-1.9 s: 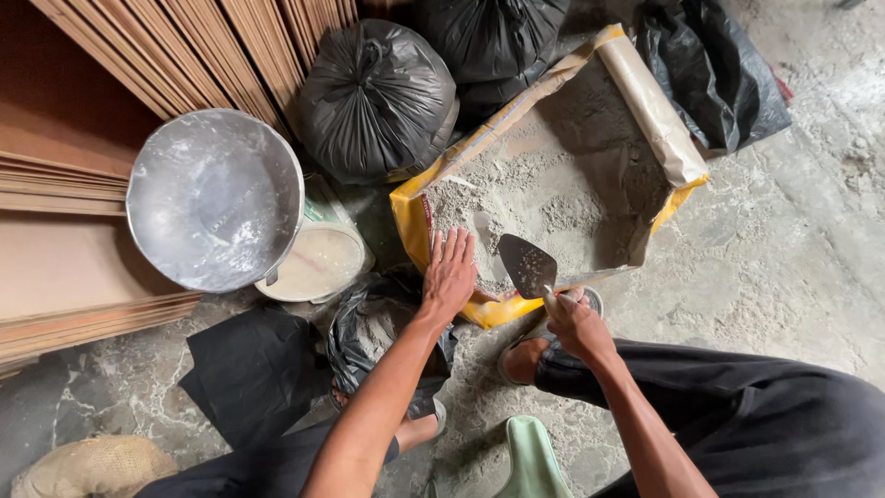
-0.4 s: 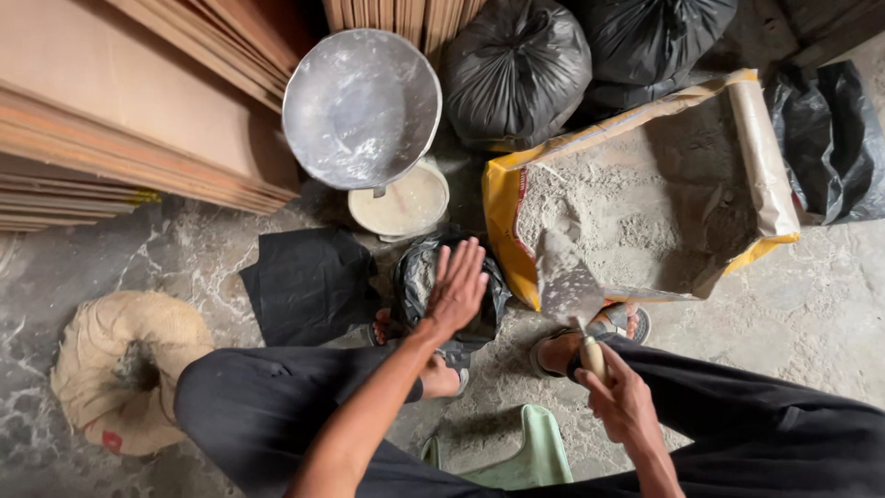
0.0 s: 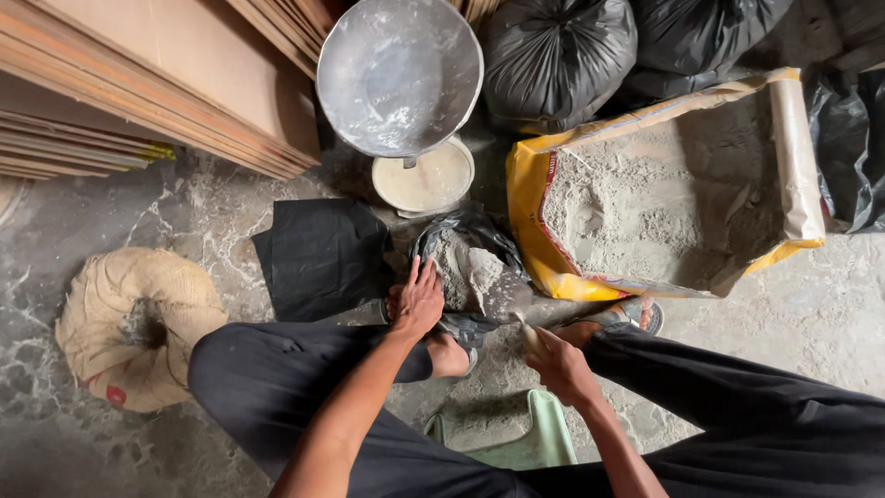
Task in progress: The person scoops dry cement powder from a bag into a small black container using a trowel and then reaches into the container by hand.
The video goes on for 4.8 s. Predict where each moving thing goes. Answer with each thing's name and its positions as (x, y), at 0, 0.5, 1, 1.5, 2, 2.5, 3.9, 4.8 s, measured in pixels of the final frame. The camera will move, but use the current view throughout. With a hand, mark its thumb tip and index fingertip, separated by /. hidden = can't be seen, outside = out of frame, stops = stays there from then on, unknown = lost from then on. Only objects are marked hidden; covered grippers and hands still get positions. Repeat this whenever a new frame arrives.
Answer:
metal trowel with wooden handle: (509, 300) (494, 285) (491, 296) (618, 287) (615, 267) (569, 236) (569, 289) (497, 278)
left hand: (442, 295)/(438, 273) (443, 295)/(435, 273) (446, 291)/(443, 268) (521, 233)/(520, 207) (566, 244)/(560, 209) (555, 250)/(548, 210) (469, 282)/(460, 254) (444, 295)/(437, 269)
right hand: (527, 359)/(531, 332) (508, 345)/(508, 309) (501, 356)/(501, 331) (622, 356)/(634, 330) (629, 317)/(631, 294) (569, 272)/(572, 261) (583, 357)/(583, 333) (514, 338)/(509, 301)

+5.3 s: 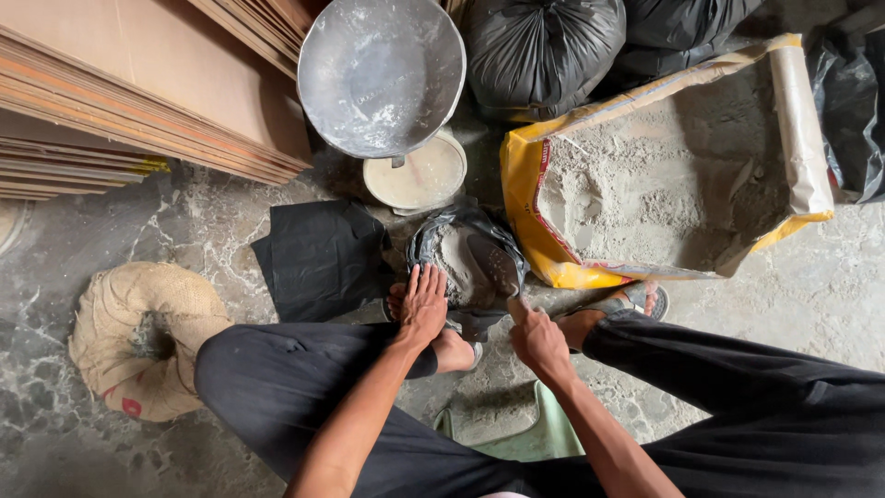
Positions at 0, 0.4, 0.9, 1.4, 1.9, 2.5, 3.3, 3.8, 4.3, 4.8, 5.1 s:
metal trowel with wooden handle: (502, 275) (479, 284) (470, 289) (552, 294) (674, 245) (634, 232) (643, 230) (645, 241) (545, 279) (495, 281) (505, 273)
left hand: (448, 300)/(443, 273) (445, 300)/(438, 275) (440, 298)/(435, 274) (471, 260)/(474, 234) (583, 232)/(592, 209) (580, 235)/(569, 205) (585, 245)/(579, 212) (562, 273)/(558, 237) (457, 283)/(453, 258) (450, 291)/(449, 265) (449, 291)/(451, 266)
right hand: (517, 333)/(512, 303) (494, 338)/(488, 309) (495, 342)/(490, 310) (578, 374)/(573, 334) (663, 299)/(683, 273) (639, 274)/(643, 253) (650, 282)/(654, 262) (654, 301)/(651, 273) (577, 344)/(573, 308) (507, 334)/(507, 303) (531, 336)/(522, 298)

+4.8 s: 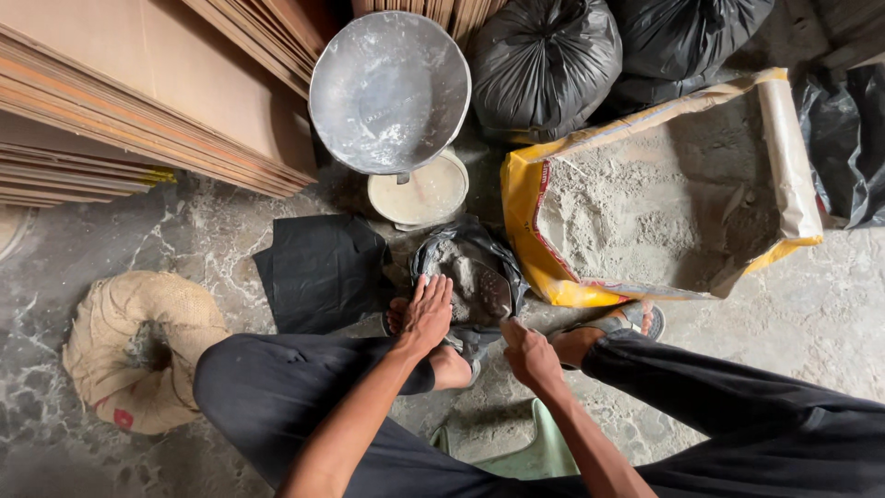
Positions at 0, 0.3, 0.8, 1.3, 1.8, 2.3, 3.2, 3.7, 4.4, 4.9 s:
metal trowel with wooden handle: (495, 297) (506, 290) (505, 297) (580, 312) (641, 212) (600, 218) (640, 241) (624, 271) (499, 299) (504, 292)
left hand: (451, 307)/(450, 280) (449, 306)/(452, 281) (451, 305)/(453, 278) (502, 241)/(507, 208) (570, 231)/(564, 201) (561, 229)/(552, 198) (575, 272)/(571, 239) (500, 296)/(490, 269) (452, 307)/(448, 279) (450, 311)/(446, 284)
right hand: (507, 350)/(507, 320) (531, 353)/(522, 315) (516, 349)/(513, 317) (603, 385)/(598, 351) (633, 268)/(645, 251) (604, 269)/(609, 246) (627, 290)/(637, 275) (630, 343)/(636, 319) (514, 341)/(516, 319) (530, 353)/(518, 319)

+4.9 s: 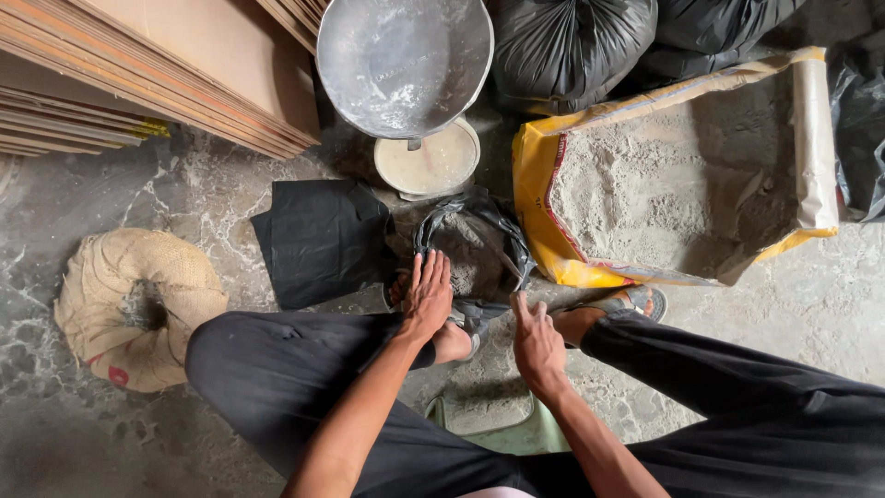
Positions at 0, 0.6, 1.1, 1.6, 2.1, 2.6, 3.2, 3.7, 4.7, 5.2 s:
metal trowel with wooden handle: (507, 268) (503, 265) (495, 275) (504, 287) (508, 269) (505, 280) (509, 279) (599, 296) (645, 189) (627, 194)
left hand: (450, 285)/(447, 258) (450, 287)/(446, 259) (449, 290)/(446, 263) (447, 291)/(447, 266) (449, 292)/(449, 268) (446, 289)/(444, 263) (448, 286)/(446, 259) (499, 236)/(503, 208) (579, 205)/(573, 173) (575, 206)/(570, 177)
right hand: (531, 332)/(520, 297) (526, 319)/(515, 291) (520, 334)/(512, 306) (532, 344)/(522, 314) (527, 315)/(524, 291) (519, 337)/(514, 320) (516, 340)/(515, 299) (618, 377)/(615, 336) (633, 240)/(646, 216) (604, 238)/(618, 223)

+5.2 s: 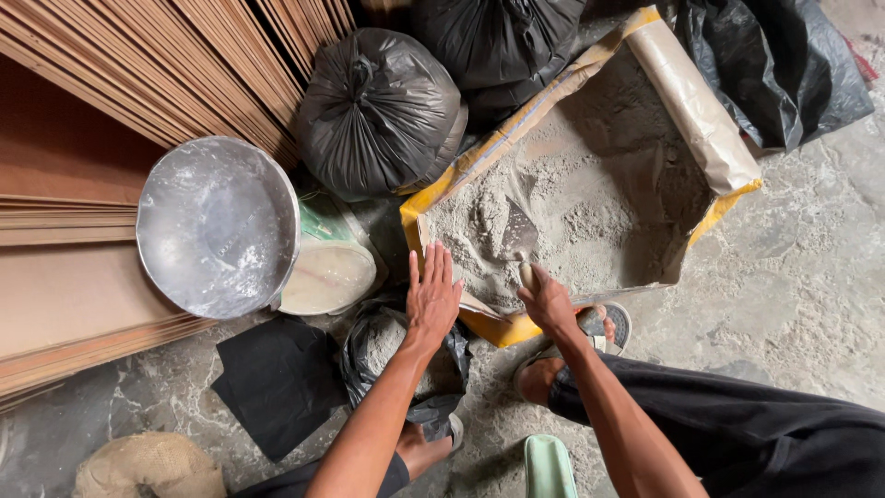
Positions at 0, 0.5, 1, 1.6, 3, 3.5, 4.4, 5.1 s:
metal trowel with wooden handle: (519, 238) (529, 252) (546, 288) (436, 387) (527, 301) (609, 197) (509, 192) (545, 233)
left hand: (462, 282)/(448, 252) (480, 284)/(470, 252) (479, 312)/(466, 276) (379, 388)/(370, 364) (416, 307)/(409, 276) (467, 251)/(479, 223) (448, 246)/(444, 216) (466, 276)/(458, 245)
right hand: (512, 294)/(525, 268) (521, 318)/(535, 293) (552, 368)/(558, 333) (475, 465)/(473, 415) (549, 373)/(554, 342) (603, 255)/(616, 242) (548, 230)/(532, 205) (599, 292)/(579, 263)

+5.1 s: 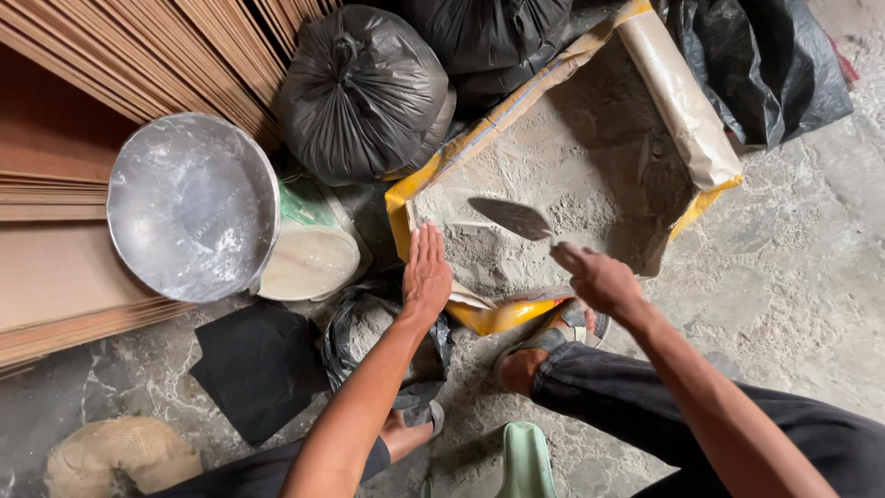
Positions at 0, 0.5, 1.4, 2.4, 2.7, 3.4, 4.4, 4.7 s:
metal trowel with wooden handle: (526, 223) (510, 248) (531, 256) (411, 343) (404, 357) (403, 365) (392, 392) (429, 399)
left hand: (446, 264)/(439, 233) (452, 271)/(434, 239) (473, 307)/(457, 272) (376, 388)/(359, 365) (376, 387)/(361, 365) (378, 389)/(363, 367) (363, 393)/(349, 369) (368, 381)/(357, 354)
right hand: (577, 283)/(558, 253) (548, 294)/(538, 277) (573, 323)/(564, 290) (442, 396)/(432, 359) (446, 413)/(422, 370) (450, 432)/(428, 387) (431, 466)/(423, 422) (464, 489)/(463, 435)

